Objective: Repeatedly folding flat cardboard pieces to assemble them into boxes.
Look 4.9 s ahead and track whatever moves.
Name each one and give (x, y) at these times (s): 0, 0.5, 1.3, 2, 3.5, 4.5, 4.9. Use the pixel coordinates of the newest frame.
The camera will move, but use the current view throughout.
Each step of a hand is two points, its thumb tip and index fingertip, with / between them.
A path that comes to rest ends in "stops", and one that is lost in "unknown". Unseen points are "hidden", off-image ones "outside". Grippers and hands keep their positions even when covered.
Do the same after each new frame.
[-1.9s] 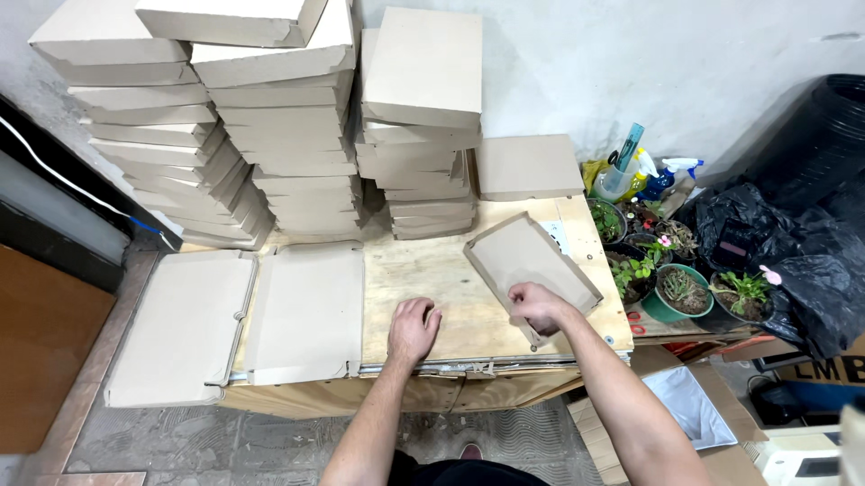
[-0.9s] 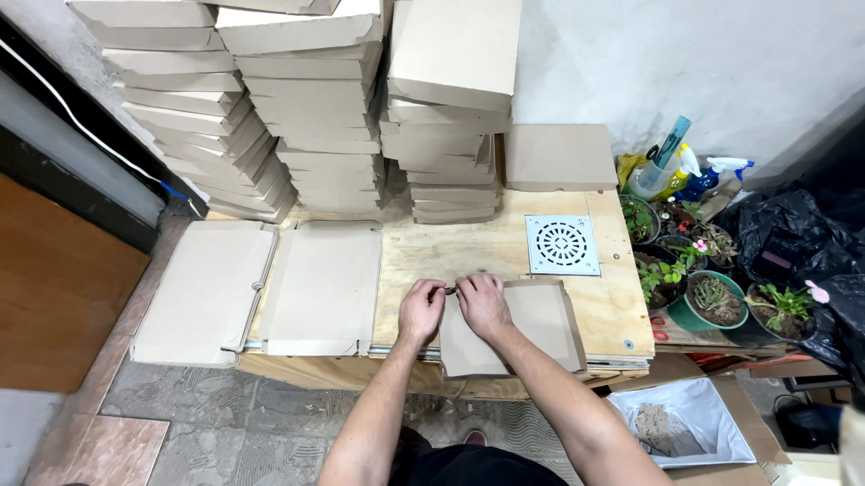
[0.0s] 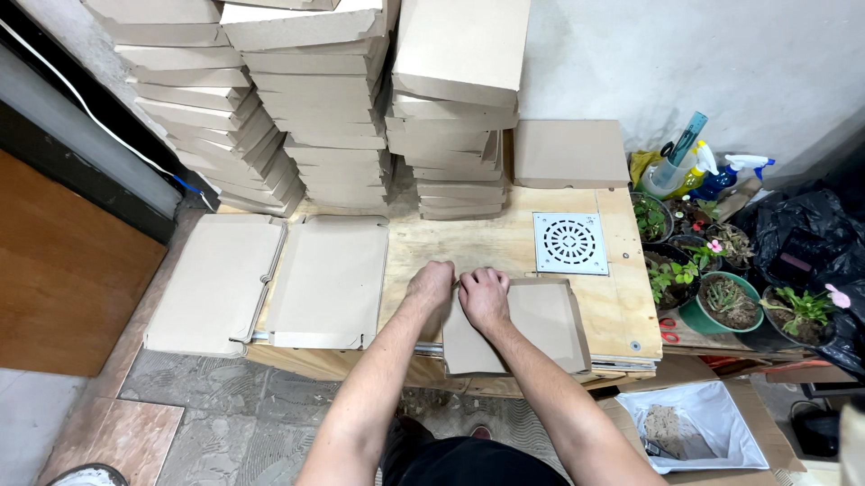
shallow cardboard box half: (515, 325) (517, 326) (516, 327) (519, 327) (485, 344) (486, 345) (498, 341)
left hand: (452, 284)/(455, 287) (440, 280)/(440, 274) (455, 292)/(455, 292) (454, 291)/(454, 289) (445, 284)/(447, 270) (440, 268)/(439, 271) (436, 283)/(438, 285)
right hand: (463, 285)/(463, 285) (463, 286)/(465, 286) (465, 291)/(481, 259) (474, 292)/(496, 251) (473, 277)/(468, 271) (472, 277)/(464, 269) (470, 283)/(474, 278)

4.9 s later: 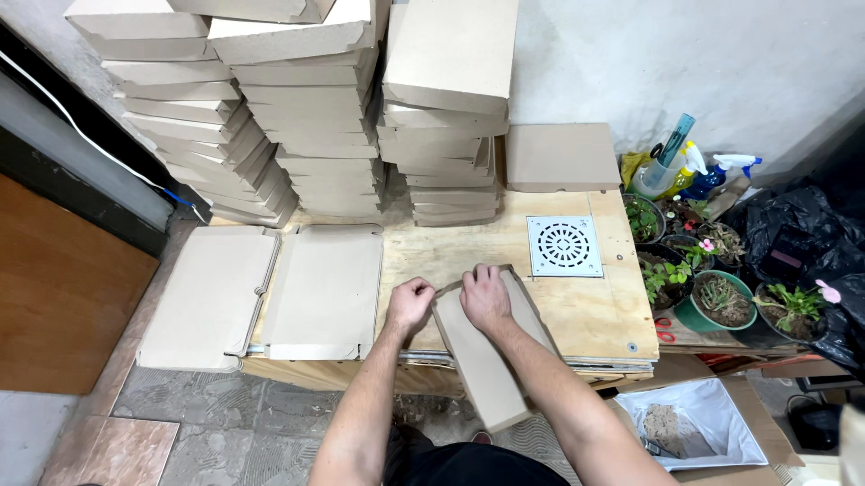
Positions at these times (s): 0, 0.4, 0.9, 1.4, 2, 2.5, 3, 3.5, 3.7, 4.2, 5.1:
shallow cardboard box half: (496, 346) (515, 325) (513, 323) (515, 323) (508, 319) (534, 315) (497, 324) (484, 323) (483, 321) (487, 327) (507, 320)
left hand: (433, 290)/(435, 291) (439, 278)/(438, 276) (450, 271)/(454, 272) (453, 275)/(453, 276) (434, 273)/(437, 276) (447, 270)/(443, 262) (465, 288)/(457, 291) (435, 283)/(427, 289) (438, 260)/(439, 265) (455, 253)/(454, 255) (446, 280)/(440, 287)
right hand: (466, 288)/(471, 283) (448, 323)/(449, 315) (470, 289)/(464, 272) (474, 289)/(467, 273) (477, 287)/(472, 271) (536, 279)/(537, 262) (478, 277)/(476, 267) (464, 279)/(466, 256) (463, 278)/(467, 249) (468, 288)/(470, 259) (505, 269)/(502, 261)

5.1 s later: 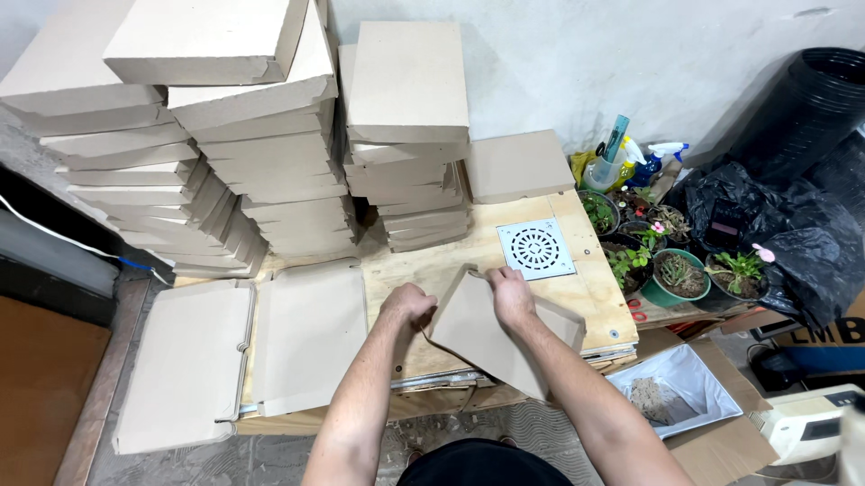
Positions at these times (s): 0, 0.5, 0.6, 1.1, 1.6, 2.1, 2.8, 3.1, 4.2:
shallow cardboard box half: (501, 332) (486, 330) (480, 321) (478, 274) (470, 313) (468, 317) (467, 310) (472, 312) (386, 333)
left hand: (438, 304)/(432, 311) (422, 296)/(426, 307) (411, 289)/(418, 292) (388, 249)/(401, 271) (423, 349)/(416, 313) (446, 358)/(437, 307) (444, 355)/(439, 284) (448, 357)/(438, 292) (342, 329)/(342, 307)
right hand: (490, 283)/(486, 275) (505, 285)/(507, 282) (528, 280)/(534, 274) (590, 232)/(546, 249) (521, 327)/(522, 297) (497, 347)/(496, 294) (497, 344)/(484, 279) (494, 328)/(516, 283) (418, 261)/(424, 226)

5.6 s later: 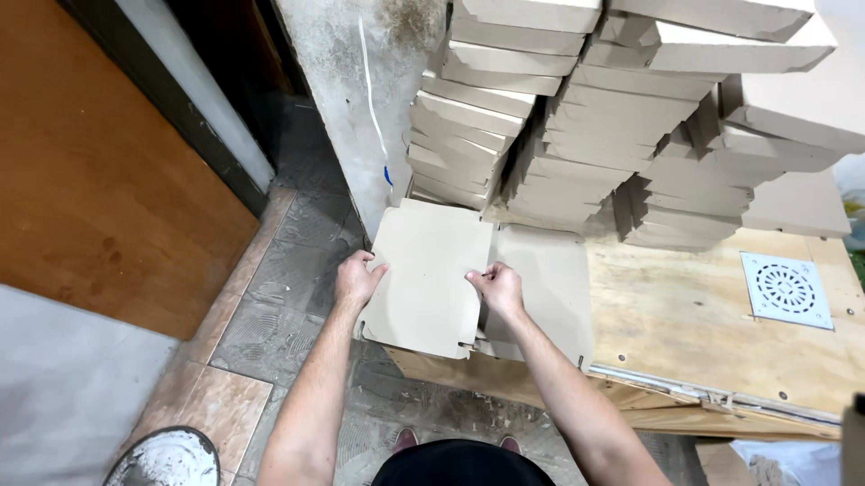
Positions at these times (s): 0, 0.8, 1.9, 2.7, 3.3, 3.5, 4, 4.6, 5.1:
left hand: (385, 267)/(372, 258) (388, 274)/(372, 270) (404, 288)/(385, 283) (405, 286)/(386, 280) (403, 288)/(385, 282) (405, 287)/(386, 280) (402, 288)/(377, 279) (525, 332)/(528, 311) (711, 430)/(708, 418)
right hand: (472, 276)/(482, 278) (450, 288)/(476, 292) (445, 293)/(476, 301) (430, 358)/(464, 364) (436, 369)/(466, 374) (431, 372)/(465, 376) (433, 373)/(464, 378) (546, 394)/(552, 411) (753, 471)/(740, 476)

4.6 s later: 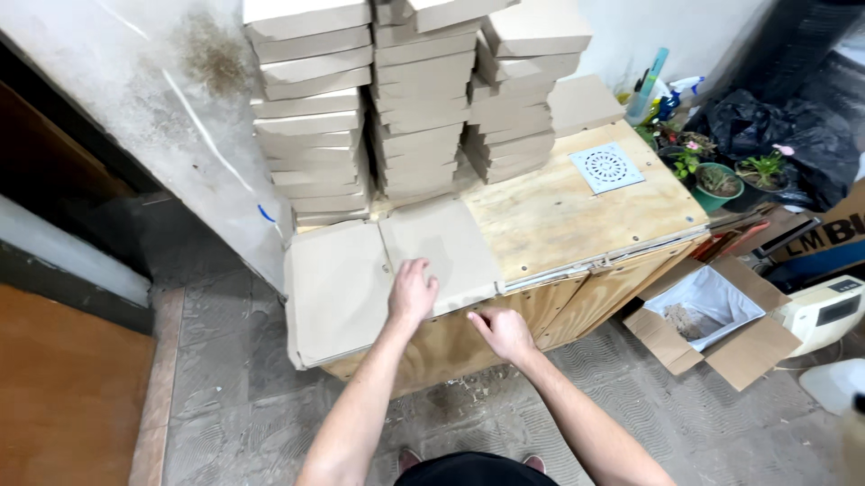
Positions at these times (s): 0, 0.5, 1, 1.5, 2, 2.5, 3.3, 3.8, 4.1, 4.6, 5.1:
cardboard box lid: (584, 103) (584, 103) (584, 103) (584, 103) (584, 103) (601, 84) (629, 152) (610, 194) (611, 195) (600, 180) (583, 169)
left hand: (432, 278)/(427, 261) (590, 280)/(586, 274) (609, 237)/(603, 225) (615, 210)/(606, 209) (626, 190)/(609, 182) (630, 186)/(615, 179) (597, 170)/(587, 177) (589, 186)/(579, 203) (594, 185)/(584, 201) (582, 166)/(581, 176) (587, 153)/(576, 149)
right hand: (468, 316)/(481, 327) (623, 290)/(619, 299) (659, 240)/(654, 246) (644, 165)/(638, 167) (625, 108)/(617, 117) (627, 86)/(621, 94) (664, 125)/(662, 127) (641, 175)/(643, 178) (640, 180)/(642, 183) (669, 157)/(672, 157) (664, 148)/(688, 135)

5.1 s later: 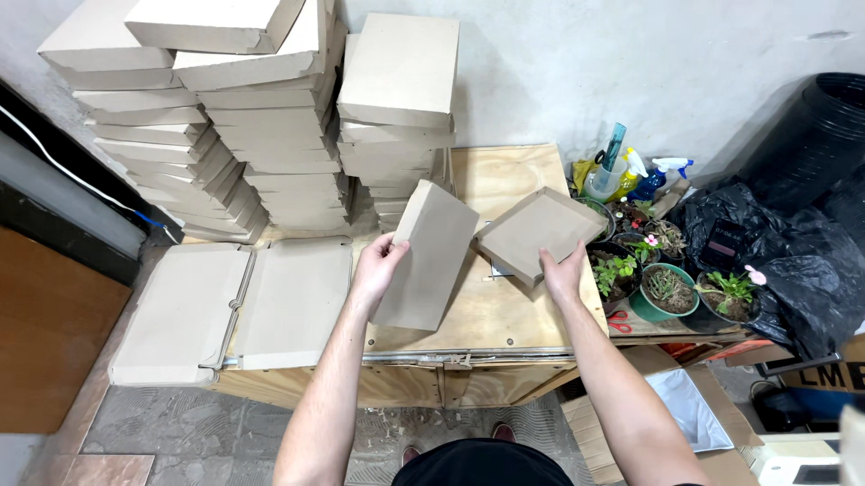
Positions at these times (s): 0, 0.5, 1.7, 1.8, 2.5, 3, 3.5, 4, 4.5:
cardboard box lid: (424, 257) (440, 234) (484, 352) (483, 352) (480, 356) (487, 348) (504, 344) (501, 329) (501, 330)
cardboard box base tray: (541, 235) (523, 204) stops
left hand: (409, 245)/(406, 236) (427, 257)/(427, 246) (447, 304)/(445, 284) (448, 300)/(448, 281) (449, 279)/(448, 277) (432, 292)/(427, 283) (440, 278)/(441, 281) stops
right hand: (543, 250)/(583, 239) (525, 264)/(553, 245) (476, 291)/(463, 280) (473, 294)/(462, 281) (472, 295)/(464, 280) (471, 292)/(474, 277) (454, 309)/(459, 305) (451, 301)/(446, 280) (455, 302)/(451, 282)

